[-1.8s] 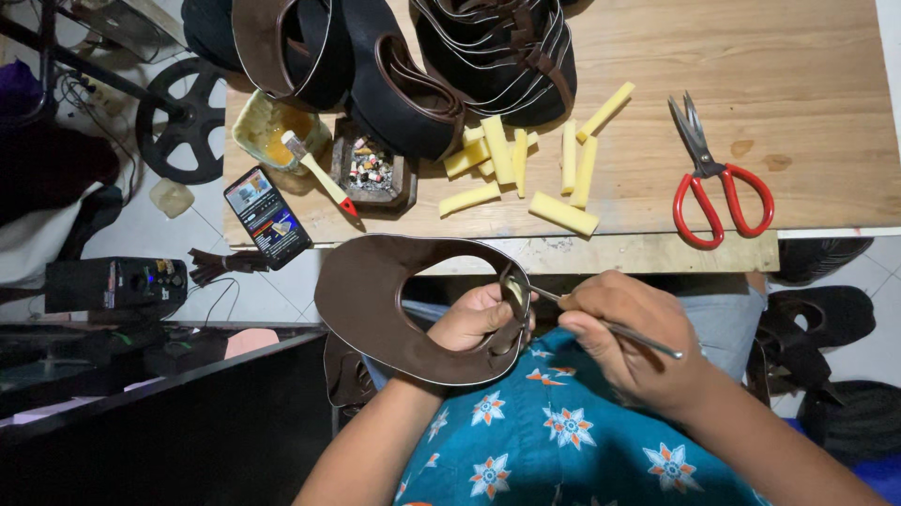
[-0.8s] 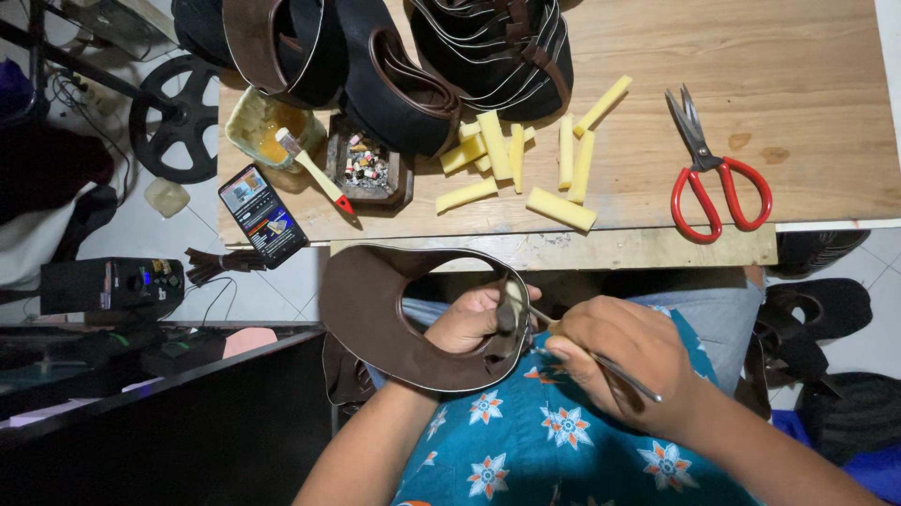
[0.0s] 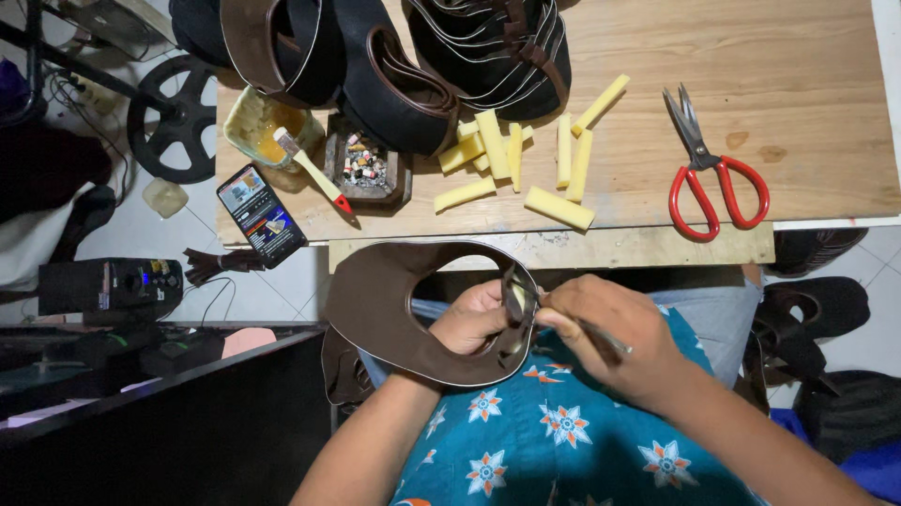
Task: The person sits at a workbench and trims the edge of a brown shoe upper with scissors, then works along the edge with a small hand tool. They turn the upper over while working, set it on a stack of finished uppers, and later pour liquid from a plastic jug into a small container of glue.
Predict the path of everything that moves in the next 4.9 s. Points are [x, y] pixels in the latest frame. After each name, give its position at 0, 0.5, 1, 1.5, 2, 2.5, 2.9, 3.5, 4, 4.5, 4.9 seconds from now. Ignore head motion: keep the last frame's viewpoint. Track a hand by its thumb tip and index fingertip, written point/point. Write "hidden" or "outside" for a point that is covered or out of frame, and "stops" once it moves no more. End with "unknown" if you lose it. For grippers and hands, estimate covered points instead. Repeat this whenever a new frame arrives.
brown and black shoe upper: [422, 313] [420, 328] [446, 301] [466, 258] [416, 308] [402, 324] [401, 329] [399, 328] [400, 331] [400, 329] [469, 322]
thin metal hand tool: [586, 325] [616, 323] [567, 247] [581, 236] [612, 254] [584, 328] [566, 344] [572, 341] [570, 337] [579, 340] [580, 266]
left hand: [517, 307]/[537, 299] [518, 305]/[535, 299] [529, 291]/[542, 278] [528, 294]/[543, 284] [496, 269]/[508, 262] [481, 272]/[500, 275] [477, 267]/[490, 266] [478, 264]/[489, 258] [488, 275]/[500, 266] [480, 267]/[491, 257] [499, 293]/[488, 251]
right hand: [546, 321]/[551, 306] [577, 307]/[577, 302] [533, 278]/[558, 263] [538, 273]/[552, 242] [602, 245]/[583, 248] [564, 331]/[564, 325] [532, 351]/[537, 335] [538, 343]/[541, 330] [541, 338]/[540, 323] [549, 339]/[546, 327] [557, 275]/[557, 259]

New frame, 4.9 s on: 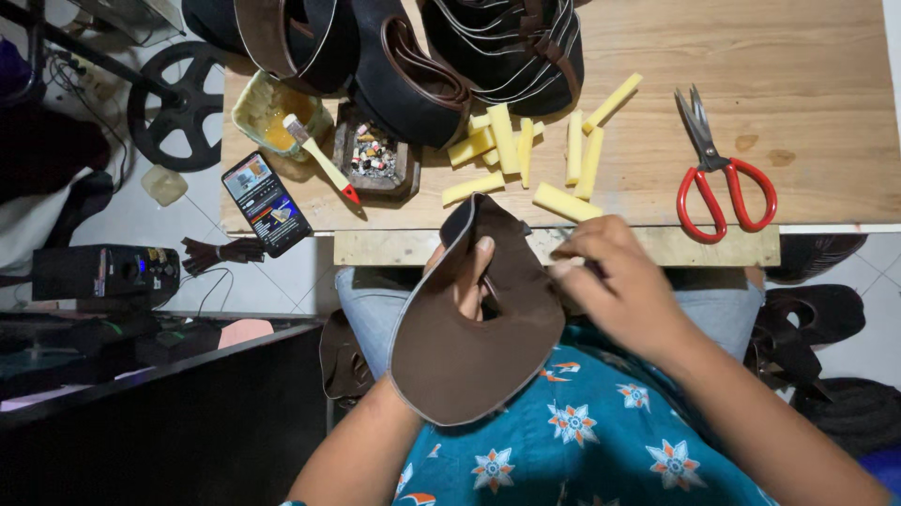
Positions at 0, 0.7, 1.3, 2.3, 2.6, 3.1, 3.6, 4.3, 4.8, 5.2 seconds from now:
brown and black shoe upper: [476, 316] [487, 345] [488, 324] [512, 337] [537, 324] [505, 361] [487, 342] [528, 350] [498, 344] [494, 335]
thin metal hand tool: [588, 263] [564, 255] [565, 252] [563, 275] [567, 279] [573, 287] [628, 255] [575, 277] [584, 286] [576, 291]
left hand: [507, 288]/[497, 246] [498, 257]/[505, 251] [524, 267]/[527, 254] [522, 267]/[516, 248] [522, 266]/[518, 242] [527, 281]/[521, 260] [519, 263]/[511, 243] [533, 276]/[525, 254] [528, 285]/[527, 257] [527, 280]/[527, 264]
right hand: [566, 271]/[566, 256] [530, 282]/[547, 270] [532, 274]/[532, 263] [540, 285]/[549, 273] [538, 294]/[547, 282] [551, 300]/[559, 290] [600, 256]/[606, 234] [546, 286]/[558, 275] [564, 294]/[551, 283] [555, 297]/[547, 282]

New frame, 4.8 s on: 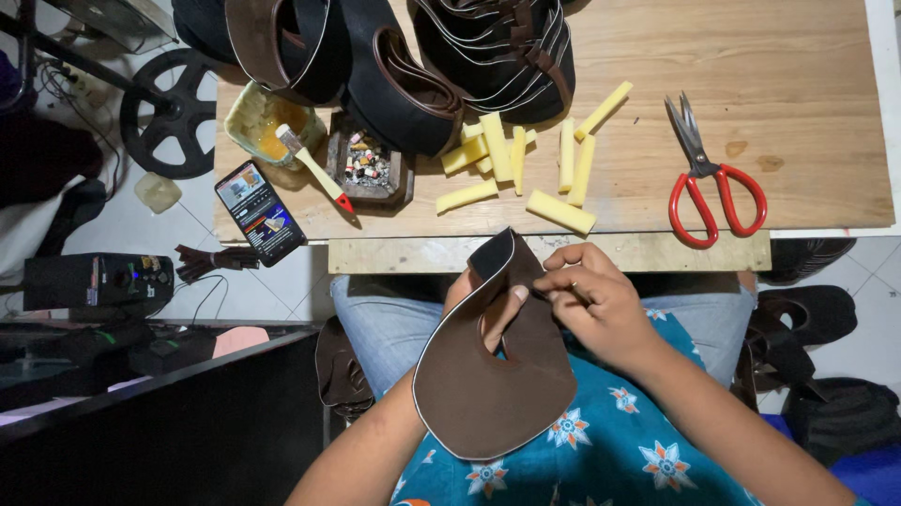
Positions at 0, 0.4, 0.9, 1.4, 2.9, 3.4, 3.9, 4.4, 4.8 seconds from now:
brown and black shoe upper: [493, 351] [489, 342] [489, 351] [600, 218] [589, 197] [576, 168] [561, 173] [491, 249] [481, 292]
thin metal hand tool: [577, 292] [569, 298] [567, 284] [647, 201] hidden hidden hidden hidden hidden
left hand: [522, 292]/[521, 264] [521, 287]/[520, 271] [524, 291]/[530, 268] [528, 242]/[528, 207] [506, 228]/[504, 187] [493, 224]/[487, 196] [516, 228]/[509, 202] [503, 245]/[490, 227] [492, 250]/[484, 222]
right hand: [557, 301]/[544, 289] [549, 303]/[540, 288] [539, 308]/[550, 267] [576, 209]/[580, 215] [558, 209]/[559, 195] [564, 194]/[562, 194] [539, 209]/[548, 192] [548, 229]/[533, 212] [531, 277]/[518, 263]

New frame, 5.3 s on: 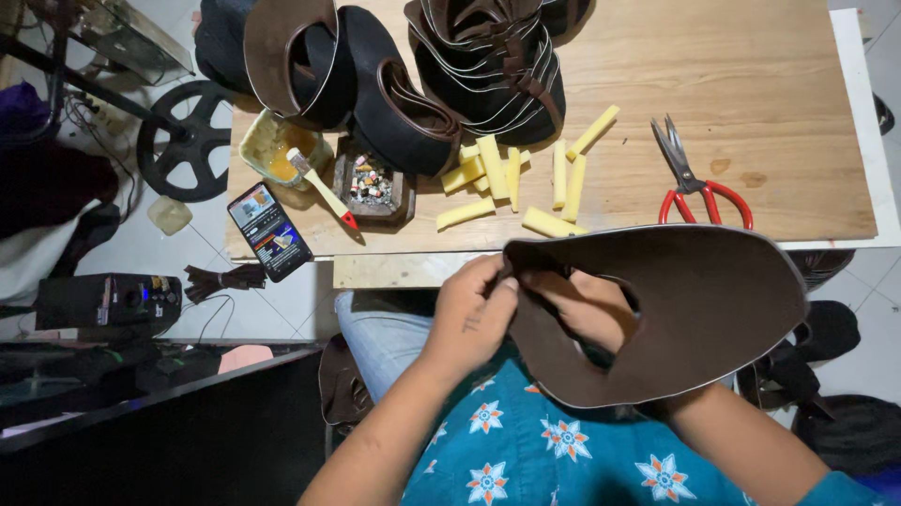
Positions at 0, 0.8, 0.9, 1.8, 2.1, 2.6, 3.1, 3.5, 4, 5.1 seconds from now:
brown and black shoe upper: [648, 312] [495, 212] [504, 222] [521, 215] [576, 247] [528, 200] [543, 242] [545, 42] outside outside
thin metal hand tool: hidden [647, 281] [639, 275] [646, 279] [656, 354] [660, 286] [641, 281] [668, 180] [654, 199] [662, 204]
tall stack of shoe uppers: [486, 70] [486, 70] [486, 70] [486, 70] [486, 70] [486, 70] [486, 70] [486, 70] [486, 70] outside
left hand: [509, 285]/[518, 269] [512, 291]/[491, 273] [509, 285]/[489, 262] [496, 234]/[545, 229] [542, 273]/[582, 275] [535, 309]/[546, 284] [537, 331]/[527, 321] [523, 206]/[526, 180] outside [536, 135]/[503, 30]
right hand: [559, 304]/[541, 312] [586, 287]/[562, 237] [572, 288]/[559, 248] [565, 318]/[564, 290] [588, 408]/[609, 376] [593, 316]/[597, 286] [595, 295]/[568, 271] [644, 194]/[665, 184] [643, 209]/[658, 204] [644, 209]/[658, 207]

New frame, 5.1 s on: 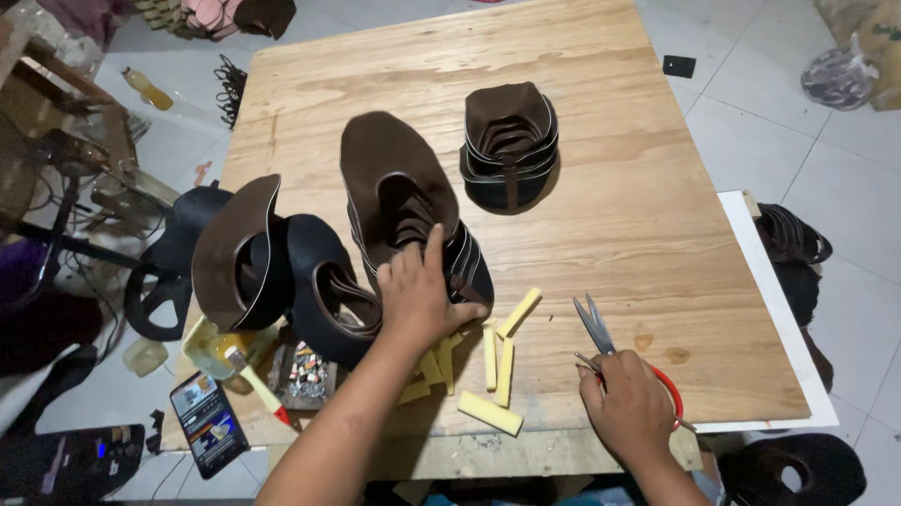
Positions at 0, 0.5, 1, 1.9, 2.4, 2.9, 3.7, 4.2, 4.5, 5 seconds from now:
thin metal hand tool: [597, 368] [599, 367] [598, 366] [600, 354] [599, 339] [602, 332] [574, 357] stops
tall stack of shoe uppers: [411, 225] [418, 224] [393, 129] [410, 177] stops
small green glue container: [228, 347] [228, 347] [228, 347] [228, 347] [228, 347] [228, 347] [221, 330] [303, 408] [413, 431] [476, 390]
glue brush with red tip: [258, 385] [258, 385] [258, 385] [258, 385] [258, 385] [258, 385] [258, 385] [258, 385] [488, 401] [547, 343]
left hand: [474, 305]/[434, 223] [464, 279]/[452, 258] [404, 190]/[406, 175] unknown
right hand: [583, 370]/[596, 368] [588, 370]/[599, 364] [589, 371]/[601, 366] [591, 362]/[606, 358] [588, 343]/[605, 337] [601, 339]/[604, 327] [514, 381]/[518, 361] [442, 450]/[439, 413] [487, 408]/[486, 401] [534, 356]/[548, 338]

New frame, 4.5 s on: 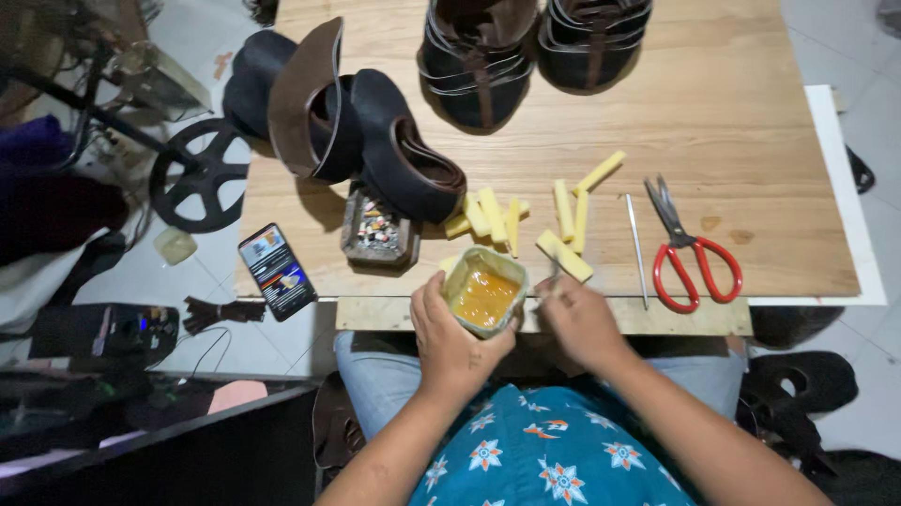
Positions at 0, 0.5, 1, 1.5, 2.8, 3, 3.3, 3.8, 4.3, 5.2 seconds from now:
small green glue container: [484, 291] [544, 261] [559, 258] stops
glue brush with red tip: [553, 274] [610, 231] [613, 245] [613, 245] [613, 245] [613, 245] [613, 245] [613, 245] hidden hidden
white plastic jug: hidden hidden outside outside outside [773, 458] [724, 422] [792, 311] [776, 276] [760, 279]
white jug cap: hidden hidden hidden hidden [799, 452] [687, 358] [592, 297] [636, 333] [670, 336] [675, 342]
left hand: [510, 323]/[438, 272] [568, 314]/[486, 241] [479, 341]/[475, 330] [477, 360]/[474, 360] [779, 496]/[829, 444] [699, 397]/[738, 337] [630, 321]/[584, 281] [646, 294]/[685, 303] [672, 295]/[719, 311] [663, 292]/[715, 315]
right hand: [541, 290]/[537, 287] [588, 248]/[601, 235] [775, 425]/[789, 417] outside outside outside/[886, 398] [725, 485]/[823, 382] [840, 347]/[847, 159] [751, 285]/[691, 144] [713, 273]/[648, 152]

